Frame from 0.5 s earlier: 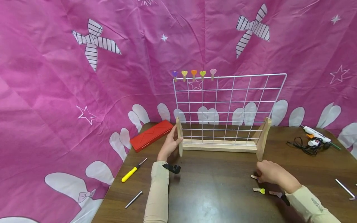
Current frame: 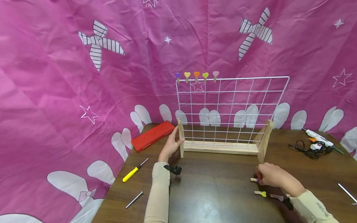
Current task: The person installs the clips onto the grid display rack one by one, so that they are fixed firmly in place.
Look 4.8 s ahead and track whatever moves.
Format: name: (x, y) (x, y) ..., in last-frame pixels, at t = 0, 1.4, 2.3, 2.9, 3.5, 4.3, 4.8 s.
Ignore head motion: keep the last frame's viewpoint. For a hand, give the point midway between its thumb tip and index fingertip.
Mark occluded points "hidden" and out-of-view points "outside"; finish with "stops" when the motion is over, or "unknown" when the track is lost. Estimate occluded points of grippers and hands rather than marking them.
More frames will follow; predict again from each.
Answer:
purple heart wooden clip: (255, 180) (242, 96) (224, 76) stops
right hand: (258, 182) (245, 94) (226, 71) (225, 74) (244, 91) (260, 145) (273, 177)

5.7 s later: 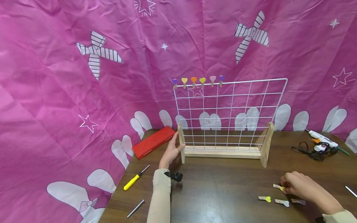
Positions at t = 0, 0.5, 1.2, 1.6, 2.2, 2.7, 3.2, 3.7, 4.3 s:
yellow heart wooden clip: (279, 187) (276, 184) (264, 153) (254, 115) (239, 80) (231, 79) stops
right hand: (285, 192) (280, 188) (267, 152) (261, 115) (242, 79) (233, 76) (231, 78) (248, 88) (270, 131)

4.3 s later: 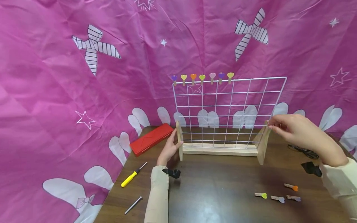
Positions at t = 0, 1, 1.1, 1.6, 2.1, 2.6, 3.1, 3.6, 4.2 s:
orange heart wooden clip: (292, 187) (292, 187) (292, 187) (292, 188) (287, 185) (284, 166) (276, 146) (262, 103) (243, 75)
right hand: (270, 129) (296, 191) (296, 192) (297, 192) (290, 187) (286, 167) (279, 145) (264, 102) (245, 73)

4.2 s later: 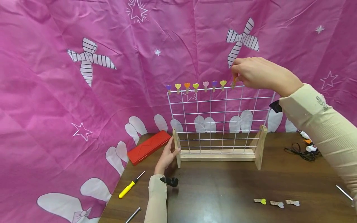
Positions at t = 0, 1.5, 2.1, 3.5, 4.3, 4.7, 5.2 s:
lime green heart wooden clip: (260, 201) (260, 201) (260, 201) (260, 201) (256, 195) (257, 179) (257, 133)
right hand: (236, 80) (250, 105) (253, 144) (264, 204) (259, 197) (257, 177) (261, 131)

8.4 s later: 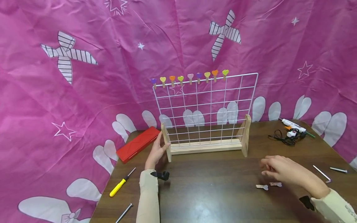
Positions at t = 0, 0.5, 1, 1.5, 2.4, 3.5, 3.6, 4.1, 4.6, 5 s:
pale blue heart wooden clip: (262, 187) (262, 187) (261, 188) (260, 189) (256, 153) (238, 77) (237, 74) (234, 73) stops
right hand: (261, 172) (265, 192) (264, 193) (263, 190) (265, 152) (243, 73) (241, 69) (235, 69) (235, 68) (251, 76)

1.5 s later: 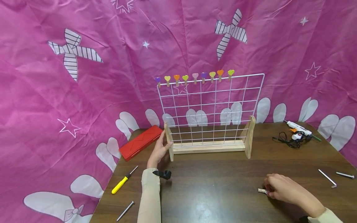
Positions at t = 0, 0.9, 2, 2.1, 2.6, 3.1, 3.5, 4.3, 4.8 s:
pale blue heart wooden clip: (263, 191) (260, 155) (243, 77) (243, 74) (240, 73) stops
right hand: (266, 193) (269, 154) (249, 73) (248, 70) (241, 69) (241, 68) (258, 76) (270, 125) (276, 156)

